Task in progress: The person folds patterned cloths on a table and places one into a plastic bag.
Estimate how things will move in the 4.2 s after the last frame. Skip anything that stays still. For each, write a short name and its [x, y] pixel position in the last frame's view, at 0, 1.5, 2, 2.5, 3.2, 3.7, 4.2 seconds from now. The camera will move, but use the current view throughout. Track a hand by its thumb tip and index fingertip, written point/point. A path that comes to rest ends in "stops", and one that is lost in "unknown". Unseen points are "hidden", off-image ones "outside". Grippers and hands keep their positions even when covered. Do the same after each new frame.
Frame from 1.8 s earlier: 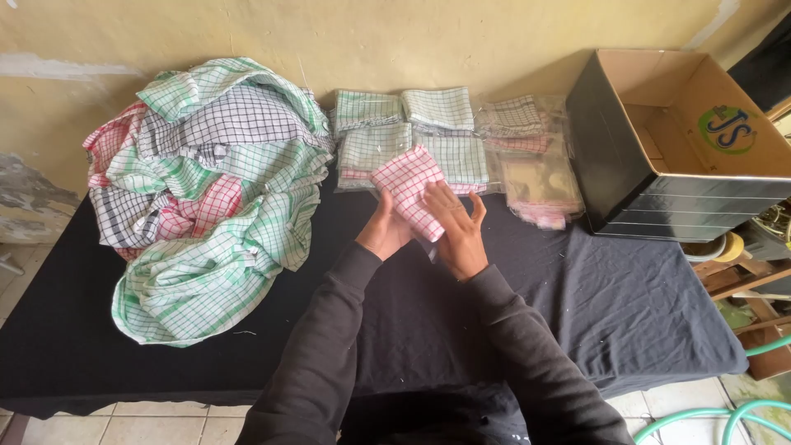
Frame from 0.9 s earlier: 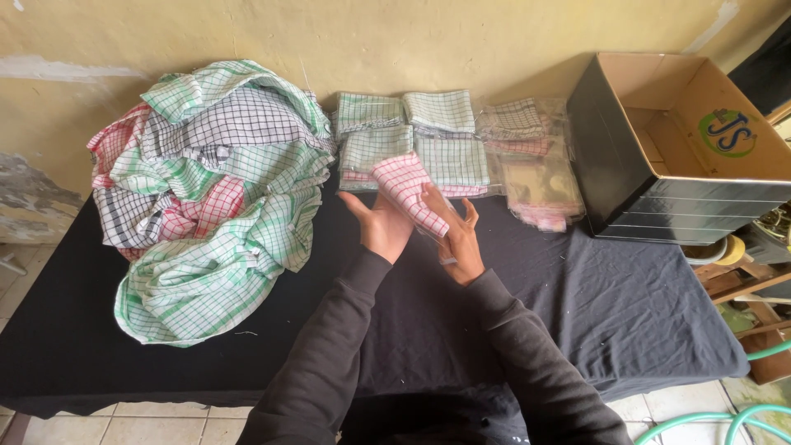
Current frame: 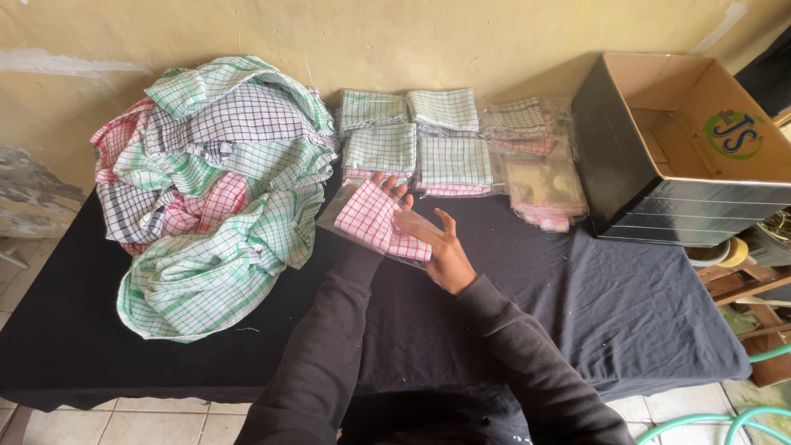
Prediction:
red checked folded cloth: [381, 224] [426, 202] [428, 215] [431, 213] [426, 215] [415, 173] [464, 202]
clear plastic bag: [376, 224] [435, 209] [435, 218] [436, 216] [432, 216] [423, 174] [469, 200]
left hand: [353, 185]/[379, 172] [394, 182]/[381, 157] [405, 195]/[393, 199] [409, 196]/[394, 204] [417, 204]/[409, 199] [406, 189]/[395, 179] [471, 266]/[462, 228]
right hand: [408, 247]/[396, 224] [447, 210]/[440, 217] [433, 214]/[436, 210] [438, 212]/[442, 206] [446, 212]/[446, 215] [470, 203]/[459, 192] [481, 188]/[464, 184]

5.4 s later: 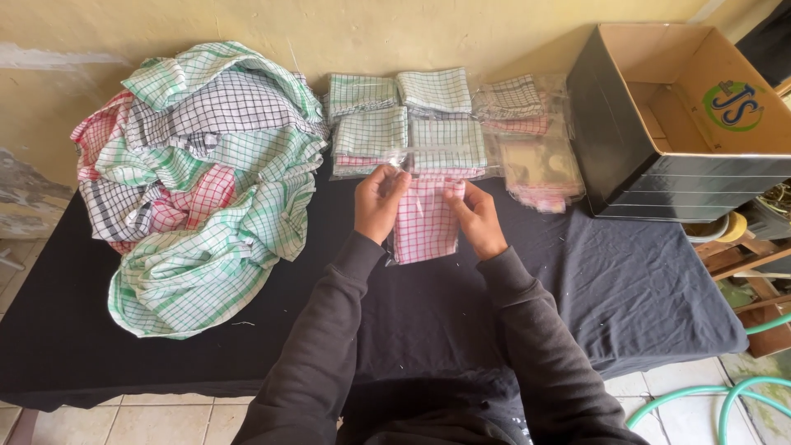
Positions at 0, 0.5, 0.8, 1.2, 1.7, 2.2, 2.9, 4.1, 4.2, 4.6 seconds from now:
red checked folded cloth: [426, 220] [424, 211] [492, 127] [534, 66] [514, 89] stops
clear plastic bag: [426, 210] [424, 203] [507, 109] [546, 62] [520, 91] stops
green checked cloth: [188, 70] [188, 70] [188, 70] [188, 70] [188, 70] [188, 70] [188, 70] [227, 55] [231, 26] [390, 167]
left hand: [407, 177]/[404, 184] [394, 168]/[399, 166] [391, 175]/[393, 177] [398, 193]/[392, 191] [400, 195]/[395, 191] [386, 200]/[385, 199] [359, 139]/[344, 109] [289, 42]/[273, 11] [272, 34]/outside [420, 141]/[428, 120]
right hand: [441, 187]/[437, 193] [443, 201]/[445, 198] [517, 130]/[514, 131] [552, 71]/[553, 71] [521, 135]/[519, 124] [494, 193]/[485, 189] [496, 196]/[487, 190] [492, 195]/[483, 194] [492, 196]/[482, 194] [452, 207]/[481, 154]

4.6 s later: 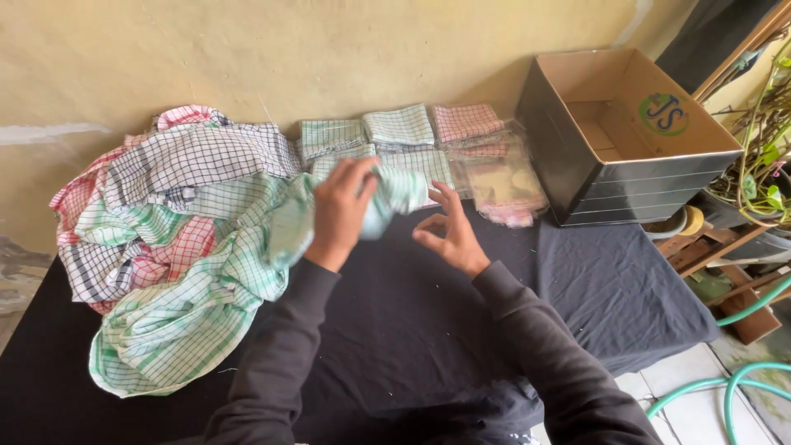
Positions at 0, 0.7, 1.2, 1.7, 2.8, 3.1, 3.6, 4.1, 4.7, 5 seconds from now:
green checked cloth: [352, 204] [341, 239] [335, 243] [387, 231] [429, 205] [422, 229] [442, 233] [424, 238] [413, 286] [407, 271]
left hand: [375, 178]/[378, 159] [412, 215]/[404, 211] [394, 226]/[398, 211] [320, 205]/[325, 204] [288, 187]/[293, 199] [302, 234]/[281, 239] [233, 182]/[263, 162] [236, 183]/[219, 190] [282, 170]/[285, 153] [289, 183]/[283, 180]
right hand: [416, 234]/[436, 183] [423, 219]/[420, 233] [429, 208]/[415, 222] [455, 196]/[440, 205] [570, 133]/[569, 155] [568, 151]/[573, 178] [599, 140]/[601, 170] [580, 141]/[569, 149] [523, 150]/[524, 147] [515, 162]/[511, 161]

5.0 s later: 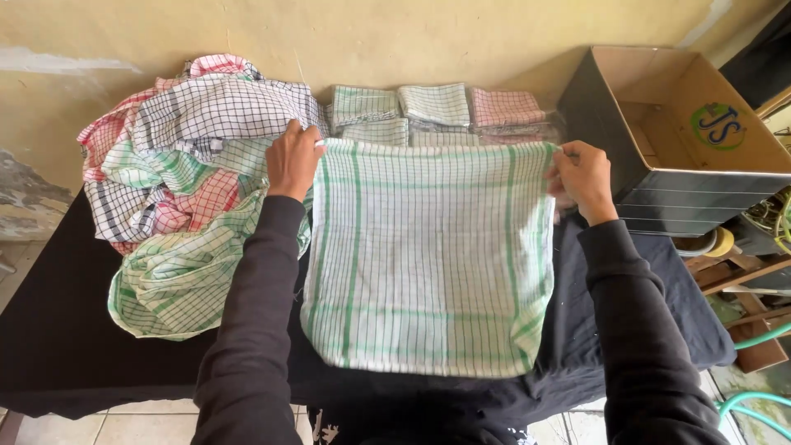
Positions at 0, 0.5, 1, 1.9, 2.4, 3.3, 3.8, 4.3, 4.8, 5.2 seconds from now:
green checked cloth: [429, 253] [425, 262] [427, 273] stops
left hand: [321, 148]/[315, 143] [319, 208]/[325, 206] [330, 276]/[315, 246] [316, 320]/[308, 288] [327, 208]/[322, 194] [320, 207]/[318, 202] [320, 210]/[320, 207] [371, 216]/[383, 204] [366, 232]/[357, 207] [357, 235]/[352, 211]
right hand: [558, 155]/[553, 155] [564, 201]/[550, 207] [544, 291]/[539, 247] [554, 328]/[561, 340] [529, 226]/[535, 204] [529, 249]/[536, 226] [558, 256]/[542, 268] [499, 223]/[481, 211] [506, 248]/[516, 223] [504, 240]/[508, 216]

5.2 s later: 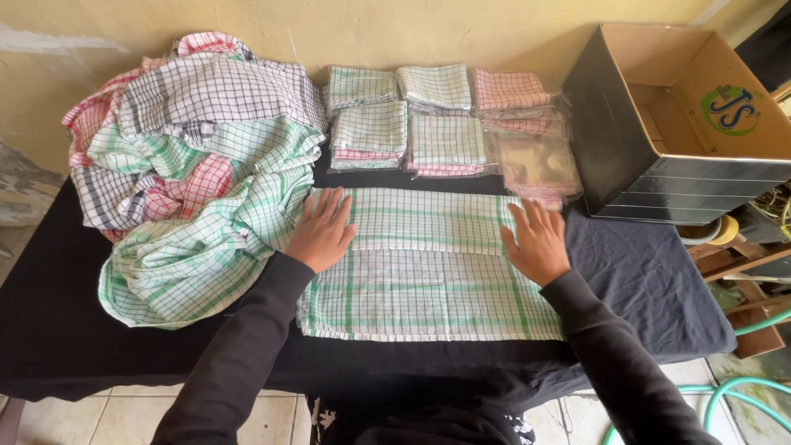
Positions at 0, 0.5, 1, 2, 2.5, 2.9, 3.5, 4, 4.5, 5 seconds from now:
green checked cloth: [429, 263] [431, 264] [429, 266] [427, 262] [432, 235] [431, 231] [429, 226] stops
left hand: [354, 224]/[349, 199] [421, 225]/[413, 199] [357, 238]/[341, 209] [302, 325]/[300, 327] [318, 206]/[318, 212] [321, 194]/[316, 200] [320, 194]/[317, 197] [318, 194]/[315, 194] [360, 198]/[359, 194] [361, 193]/[357, 194]
right hand: [505, 229]/[509, 204] [443, 224]/[448, 197] [504, 230]/[510, 202] [567, 339]/[565, 342] [555, 217]/[549, 204] [543, 222]/[541, 207] [534, 206]/[535, 199] [533, 205]/[531, 198] [480, 210]/[475, 199] [479, 204]/[478, 200]

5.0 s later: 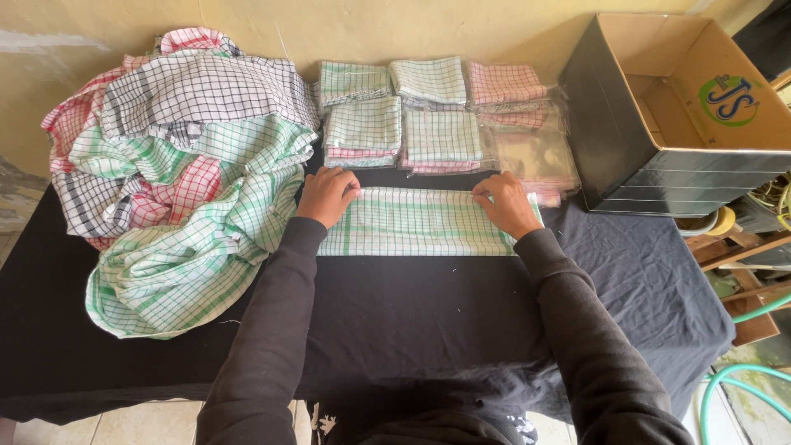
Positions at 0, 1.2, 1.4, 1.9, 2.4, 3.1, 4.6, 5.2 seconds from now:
green checked cloth: [423, 222] [423, 223] [425, 222] [427, 223] [425, 221] [465, 226] [463, 221] [447, 223]
left hand: [355, 191]/[351, 192] [352, 219]/[340, 193] [347, 216]/[335, 191] [346, 203]/[326, 189] [327, 174]/[321, 162] [443, 181]/[444, 167] [397, 243]/[406, 212] [389, 245]/[401, 220]
right hand: [476, 199]/[475, 194] [500, 228]/[508, 198] [507, 229]/[513, 200] [404, 234]/[397, 200] [391, 252]/[377, 224] [440, 187]/[437, 184] [474, 219]/[484, 189] [456, 220]/[456, 224]

